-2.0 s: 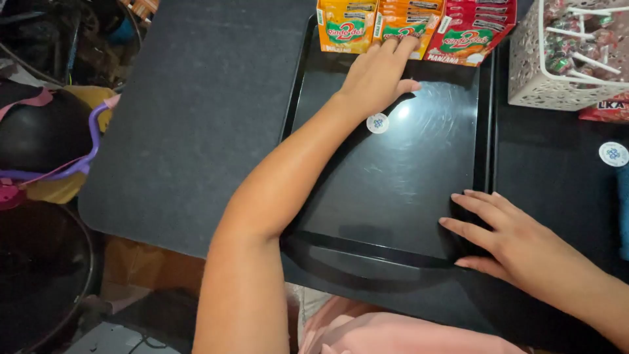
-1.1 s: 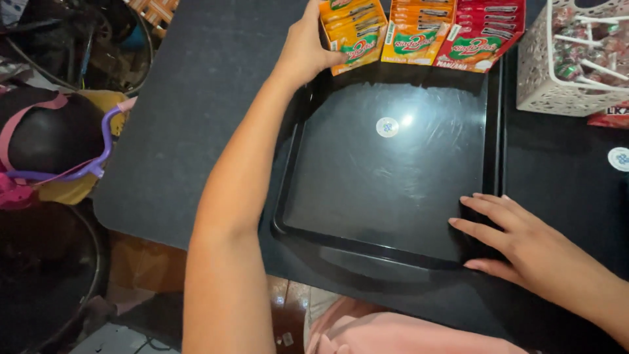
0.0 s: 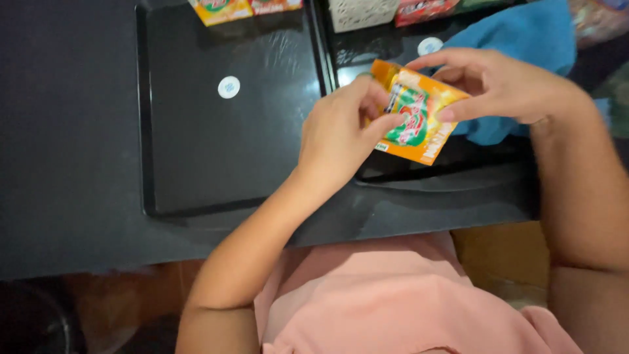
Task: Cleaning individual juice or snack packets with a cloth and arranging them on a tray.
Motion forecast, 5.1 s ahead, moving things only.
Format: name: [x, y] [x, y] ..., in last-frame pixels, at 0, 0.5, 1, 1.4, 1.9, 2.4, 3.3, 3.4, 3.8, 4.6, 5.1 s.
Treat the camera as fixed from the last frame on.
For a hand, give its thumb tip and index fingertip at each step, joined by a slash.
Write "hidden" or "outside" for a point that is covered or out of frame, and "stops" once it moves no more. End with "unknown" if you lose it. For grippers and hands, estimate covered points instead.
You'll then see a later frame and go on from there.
orange cardboard display box: [418, 116] [413, 118] [405, 115] [410, 118] [413, 113] [416, 111] [414, 112] [411, 108] [416, 108] [411, 104] [408, 105]
yellow juice packet: [411, 113] [354, 102] [284, 111] stops
yellow juice packet: hidden hidden [389, 118] [357, 117] [309, 99] [241, 109] [241, 109] hidden hidden hidden hidden
yellow juice packet: hidden hidden hidden hidden hidden [353, 120] [261, 104] stops
yellow juice packet: hidden hidden hidden hidden hidden hidden [335, 102] [291, 98] [237, 96] stops
yellow juice packet: hidden hidden hidden hidden hidden hidden hidden hidden [392, 109] [231, 132] [231, 132]
yellow juice packet: hidden hidden hidden hidden hidden hidden hidden hidden hidden [395, 99] [283, 111]
left hand: [400, 119]/[382, 102] [332, 103]/[326, 109] [352, 114]/[336, 120] [352, 110]/[342, 121] [297, 84]/[301, 94] [363, 115]/[338, 125] [326, 108]/[322, 120] [286, 100]/[284, 114] [390, 127]/[352, 132] [332, 108]/[312, 124] [262, 115]/[248, 120]
right hand: [440, 120]/[406, 70] [436, 108]/[406, 71] [438, 114]/[405, 76] [441, 109]/[410, 75] [444, 105]/[415, 73] [444, 105]/[417, 70] [448, 103]/[418, 68] [448, 98]/[419, 64] [448, 108]/[415, 66] [452, 100]/[424, 59] [450, 101]/[418, 63]

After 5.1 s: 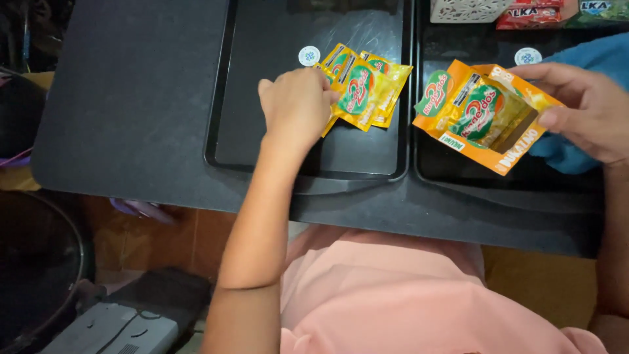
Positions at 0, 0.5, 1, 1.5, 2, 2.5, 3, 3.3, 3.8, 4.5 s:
orange cardboard display box: [486, 116] [491, 117] [485, 109] [491, 111] [511, 76] [501, 54] [503, 104] [510, 124] [447, 82] [476, 103]
blue cloth: [590, 67] [590, 67] [590, 67] [590, 67] [590, 67] [590, 67] outside [539, 191] [474, 191] [517, 194]
yellow juice packet: [360, 93] [350, 102] [350, 102] [350, 102] hidden hidden hidden hidden hidden hidden
yellow juice packet: [479, 110] [473, 109] [360, 86] [362, 87] [364, 88] stops
yellow juice packet: hidden hidden [476, 102] [461, 86] [360, 152] stops
left hand: [338, 93]/[322, 96] [444, 112]/[422, 119] [385, 76]/[368, 77] [431, 102]/[409, 109] [405, 90]/[375, 35] [442, 88]/[440, 59] [453, 77]/[464, 48] [454, 100]/[481, 49] [389, 96]/[413, 32] [380, 99]/[491, 88]
right hand: [538, 120]/[510, 75] [528, 133]/[506, 76] [534, 123]/[516, 69] [530, 133]/[511, 69] [567, 95]/[550, 41] [528, 142]/[567, 80] outside [496, 150]/[501, 113] [457, 156]/[440, 147] [488, 212]/[461, 191]

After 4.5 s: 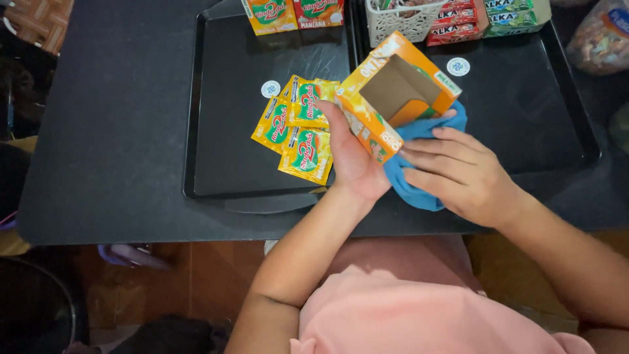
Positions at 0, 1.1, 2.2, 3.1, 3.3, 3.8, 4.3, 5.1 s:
orange cardboard display box: [398, 96] [354, 64] [406, 56] [431, 100] [422, 87] stops
blue cloth: [423, 157] [384, 117] [489, 78] [540, 66] [540, 72] [524, 71] [505, 59] [565, 75]
yellow juice packet: [310, 103] [310, 103] [310, 103] [310, 103] [310, 103] [316, 97] [364, 87] [526, 55]
left hand: [321, 105]/[416, 84] [349, 90]/[369, 64] [420, 116]/[380, 71] [412, 141]/[393, 80] [362, 130]/[373, 69] [308, 103]/[322, 78] [473, 56]/[496, 35] [481, 70]/[475, 48]
right hand: [428, 187]/[404, 174] [399, 152]/[387, 116] [511, 72]/[522, 32] [578, 35]/[608, 0] [608, 21]/[599, 10] outside [479, 110]/[507, 26] [558, 56]/[546, 51]

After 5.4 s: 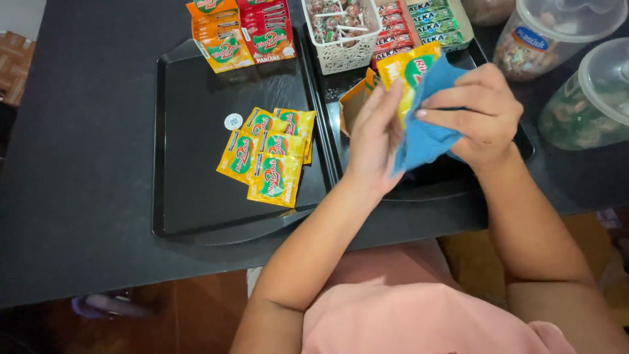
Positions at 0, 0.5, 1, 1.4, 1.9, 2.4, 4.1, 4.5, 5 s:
orange cardboard display box: [356, 103] [356, 103] [356, 103] [356, 103] [379, 117] [385, 126] [362, 117] stops
blue cloth: [432, 118] [434, 97] [463, 126] [471, 127] [471, 127] [471, 127] hidden [477, 88] [404, 81]
yellow juice packet: [410, 79] [408, 125] [413, 90] [398, 75] [379, 91] [379, 118] [361, 117] stops
yellow juice packet: [275, 179] [275, 179] [275, 179] [275, 179] [275, 179] [275, 179] [277, 181] [361, 97] [421, 117]
left hand: [392, 85]/[408, 71] [401, 97]/[417, 77] [408, 85]/[407, 70] [374, 67]/[383, 48] [356, 137]/[350, 131] [370, 144]/[360, 137] [284, 178]/[251, 155] [334, 83]/[339, 87] [385, 79]/[431, 64]
right hand: [442, 120]/[423, 114] [417, 115]/[406, 51] [436, 96]/[450, 79] [424, 86]/[428, 68] [415, 77]/[409, 66] [396, 90]/[403, 96] unknown

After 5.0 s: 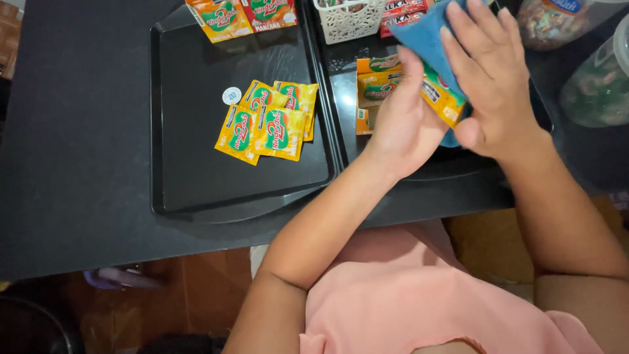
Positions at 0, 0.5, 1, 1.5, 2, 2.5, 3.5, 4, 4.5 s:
blue cloth: [437, 49] [460, 96] [482, 108] [448, 75] [476, 100] [499, 89] [478, 88] hidden hidden
yellow juice packet: [279, 133] [279, 133] [279, 133] [279, 133] [279, 133] [279, 133] [279, 133] [242, 148] [310, 80]
yellow juice packet: [440, 95] [439, 109] [471, 74] [428, 91] [496, 66] [418, 58] [372, 102] stops
left hand: [403, 52]/[456, 35] [433, 76]/[444, 65] [461, 94]/[446, 100] [377, 72]/[445, 45] [446, 92]/[458, 37] [384, 49]/[401, 32] [286, 108]/[281, 86] [282, 135]/[276, 114] [343, 77]/[339, 60]
right hand: [465, 135]/[440, 35] [463, 98]/[455, 83] [492, 59]/[523, 79] [422, 160]/[437, 54] [488, 90]/[504, 64] [524, 32]/[551, 45] [525, 35]/[533, 33] unknown

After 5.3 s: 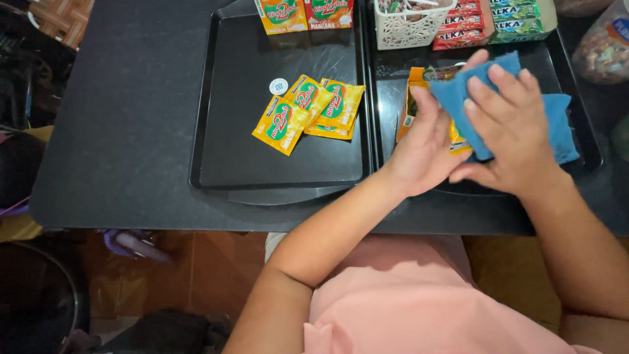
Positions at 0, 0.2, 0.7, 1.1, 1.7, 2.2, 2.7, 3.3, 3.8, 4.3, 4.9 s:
blue cloth: [496, 108] [494, 120] [532, 126] [494, 96] [513, 120] [541, 114] [533, 115] [528, 111] [526, 109] [502, 114] [506, 110]
yellow juice packet: [307, 97] [307, 97] [307, 97] [307, 97] [307, 97] [307, 97] [307, 97] [319, 94] [339, 46] [453, 90] [453, 133]
yellow juice packet: [458, 133] [476, 125] [510, 109] [472, 106] [511, 113] [460, 83] [450, 88] [436, 113] [436, 113] hidden hidden
left hand: [420, 85]/[484, 57] [459, 97]/[477, 62] [495, 125]/[491, 104] [434, 98]/[497, 84] [487, 118]/[479, 70] [435, 73]/[441, 69] [424, 75]/[436, 73] [312, 109]/[308, 80] [332, 66]/[335, 52] [415, 95]/[472, 80] [423, 102]/[478, 80]
right hand: [458, 184]/[467, 102] [512, 135]/[495, 109] [562, 98]/[585, 102] [466, 170]/[493, 77] [514, 130]/[528, 120] [583, 84]/[609, 81] [568, 86]/[586, 91] [575, 78]/[586, 68] [588, 73]/[573, 74] [439, 207]/[439, 118] [464, 166]/[467, 108]

